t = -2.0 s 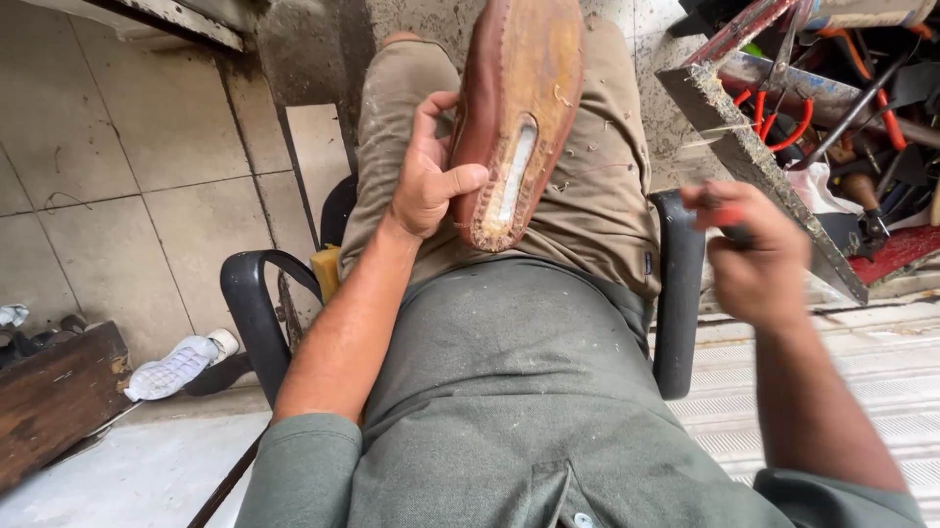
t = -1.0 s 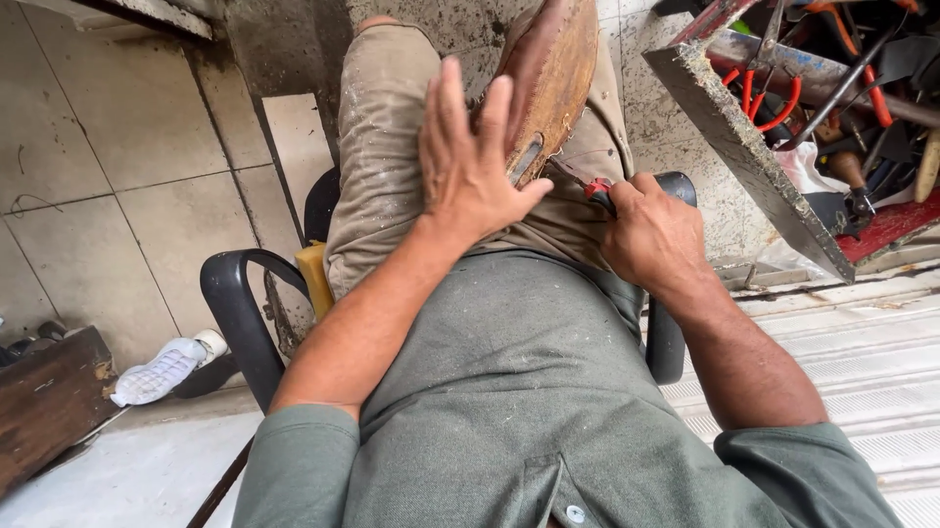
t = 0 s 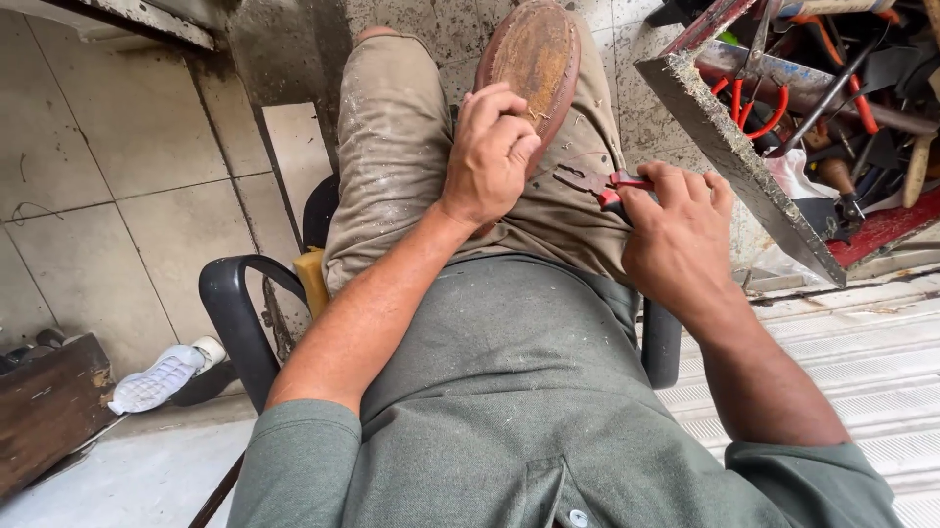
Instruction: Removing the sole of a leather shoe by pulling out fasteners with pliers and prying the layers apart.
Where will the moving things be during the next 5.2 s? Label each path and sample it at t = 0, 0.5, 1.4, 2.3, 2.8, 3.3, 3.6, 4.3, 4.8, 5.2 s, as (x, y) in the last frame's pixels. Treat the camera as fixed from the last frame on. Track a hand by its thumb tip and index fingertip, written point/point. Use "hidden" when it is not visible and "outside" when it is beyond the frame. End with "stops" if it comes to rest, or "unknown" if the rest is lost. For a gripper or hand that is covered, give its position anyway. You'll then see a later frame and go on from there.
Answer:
brown leather boat shoe: (529, 95) (526, 99) (528, 98) (523, 97) (541, 112) (533, 92) (534, 99) (479, 113) stops
red-handled pliers: (607, 188) (570, 156) (589, 169) (627, 224) (697, 175) (621, 172) (772, 181) (647, 125) (641, 111) (663, 143)
left hand: (532, 135)/(527, 144) (529, 135)/(520, 143) (540, 194)/(538, 113) (539, 182)/(525, 102) (502, 184)/(536, 123) (579, 169)/(585, 152) (547, 157)/(516, 101) (492, 131)/(552, 72) (514, 143)/(558, 76) (521, 133)/(562, 61)
right hand: (636, 221)/(619, 192) (592, 162)/(611, 180) (628, 200)/(616, 183) (652, 237)/(668, 250) (709, 198)/(703, 200) (640, 193)/(637, 182) (708, 219)/(722, 201) (692, 171)/(675, 144) (687, 121)/(674, 123) (718, 159)/(708, 161)

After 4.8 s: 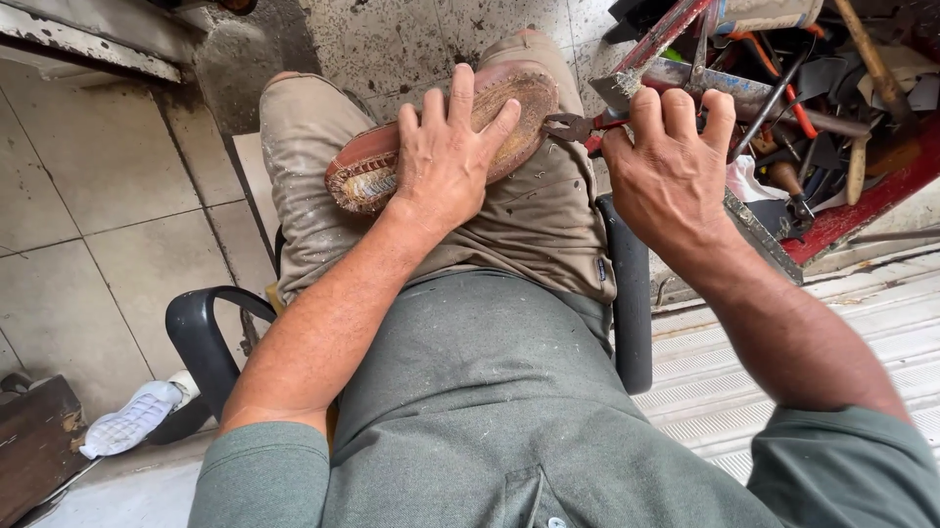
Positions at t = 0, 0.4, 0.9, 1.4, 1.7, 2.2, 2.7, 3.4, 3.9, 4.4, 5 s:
brown leather boat shoe: (444, 141) (439, 141) (440, 145) (441, 144) (441, 146) (441, 146) (441, 147) (435, 152) (434, 154) (436, 151) (425, 142)
red-handled pliers: (590, 131) (616, 158) (596, 140) (605, 146) (599, 139) (598, 141) (597, 149) (604, 95) (602, 90) (615, 101) (693, 121)
left hand: (476, 164)/(512, 99) (483, 154)/(515, 86) (485, 154)/(520, 87) (490, 142)/(518, 86) (486, 145)/(519, 89) (488, 145)/(519, 89) (487, 144)/(519, 88) (483, 143)/(516, 97) (487, 138)/(519, 100) (488, 138)/(521, 102) (475, 145)/(526, 108)
right hand: (633, 137)/(622, 140) (667, 171)/(658, 173) (644, 175)/(630, 155) (652, 177)/(643, 156) (645, 183)/(636, 154) (646, 187)/(636, 157) (635, 174)/(630, 160) (661, 132)/(625, 102) (641, 95)/(631, 89) (652, 101)/(652, 103) (737, 138)/(706, 118)

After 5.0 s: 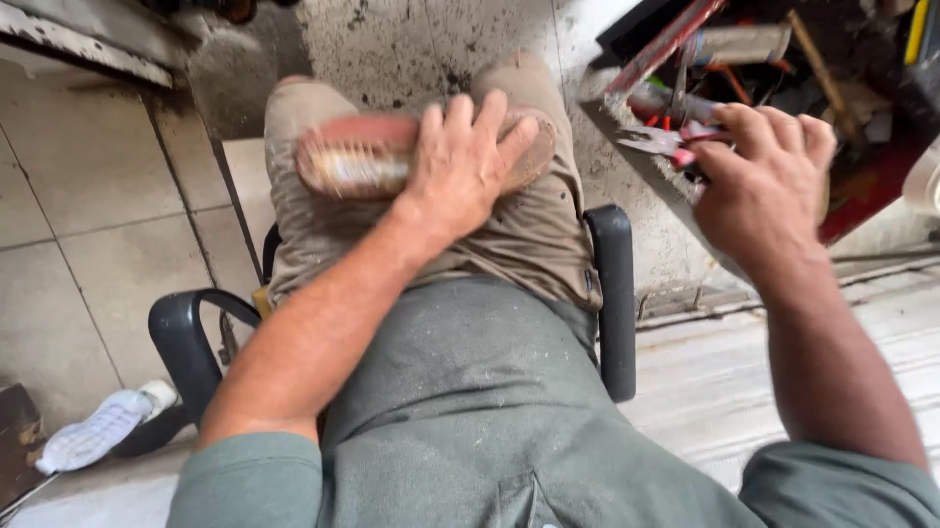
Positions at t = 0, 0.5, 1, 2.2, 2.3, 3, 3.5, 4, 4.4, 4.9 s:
red-handled pliers: (676, 144) (579, 130) (574, 125) (572, 124) (571, 126) (576, 125) (571, 122) (623, 113) (557, 114) (590, 109)
left hand: (471, 158)/(521, 125) (464, 157)/(502, 122) (473, 142)/(499, 124) (472, 146)/(497, 120) (471, 148)/(496, 119) (468, 152)/(495, 119) (471, 151)/(496, 117) (465, 148)/(490, 120) (469, 147)/(498, 104) (466, 149)/(495, 99)
right hand: (715, 160)/(687, 141) (633, 145)/(608, 132) (599, 114)/(610, 124) (596, 117)/(611, 120) (604, 121)/(613, 126) (579, 123)/(601, 119) (590, 115)/(611, 113) (656, 110)/(653, 111) (594, 105)/(577, 99) (606, 98)/(626, 97)

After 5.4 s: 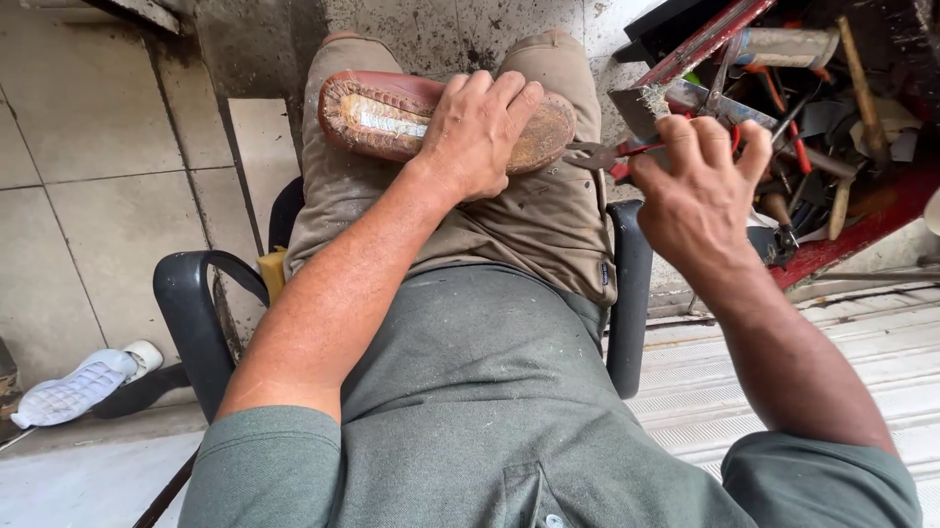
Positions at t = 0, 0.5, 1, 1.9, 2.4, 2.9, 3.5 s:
brown leather boat shoe: (444, 122) (441, 114) (445, 113) (467, 120) (462, 135) (423, 163) (453, 141)
red-handled pliers: (613, 158) (592, 158) (720, 165) (655, 202) (498, 208) (547, 216) (537, 125)
left hand: (490, 159)/(531, 94) (494, 159)/(524, 100) (497, 159)/(528, 95) (455, 174)/(441, 25) (395, 184)/(355, 72) (417, 202)/(350, 116) (547, 269)/(551, 272)
right hand: (664, 166)/(639, 156) (618, 155)/(632, 172) (725, 200)/(697, 178) (654, 241)/(649, 231) (540, 222)/(538, 220) (548, 244)/(559, 251) (540, 165)/(539, 170)

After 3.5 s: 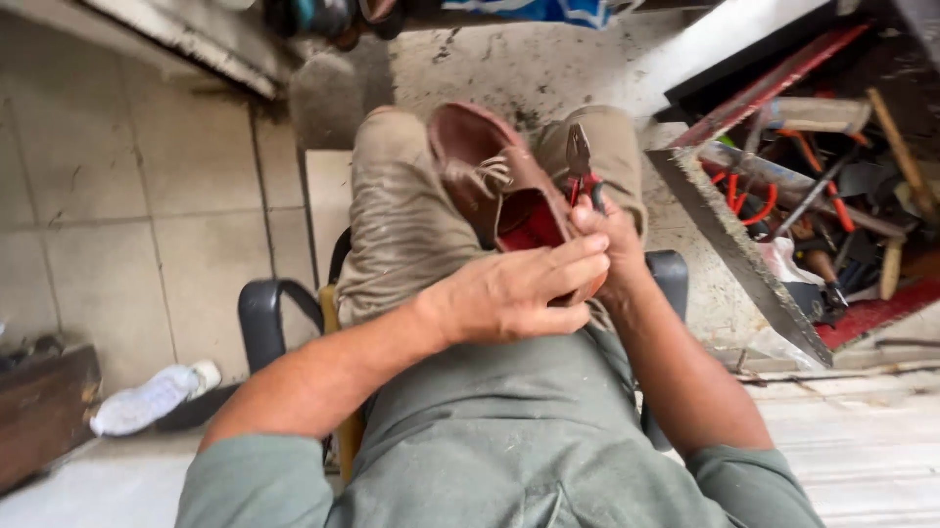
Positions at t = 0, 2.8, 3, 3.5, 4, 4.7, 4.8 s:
brown leather boat shoe: (507, 188) (497, 160) (484, 176) (468, 188) (482, 197) (502, 187) (563, 164)
red-handled pliers: (582, 176) (775, 194) stops
left hand: (586, 302)/(590, 304) (522, 264)/(499, 242) (488, 276)/(472, 265) (461, 275)/(444, 255) (457, 277)/(444, 255) (498, 277)/(483, 251) (549, 272)/(538, 248)

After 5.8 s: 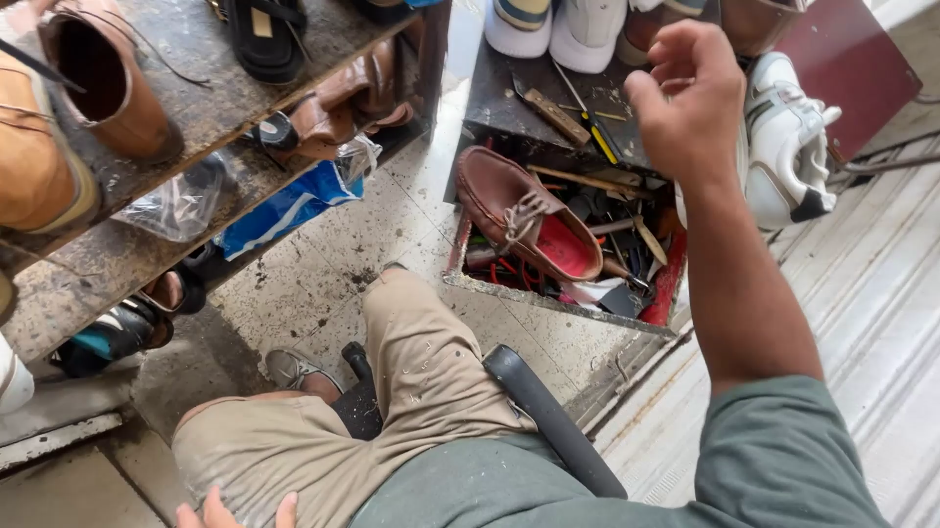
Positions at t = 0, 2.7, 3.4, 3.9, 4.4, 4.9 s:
white sneaker: (787, 139) (787, 139) (820, 135) (807, 149) (764, 270) hidden
white sneaker: hidden (277, 318) (736, 137) (735, 129) (691, 212) (485, 367)
right hand: (624, 88)/(638, 62) (798, 232)/(783, 225) (820, 189)/(802, 186) (797, 209)/(783, 201) (670, 269)/(679, 247) unknown

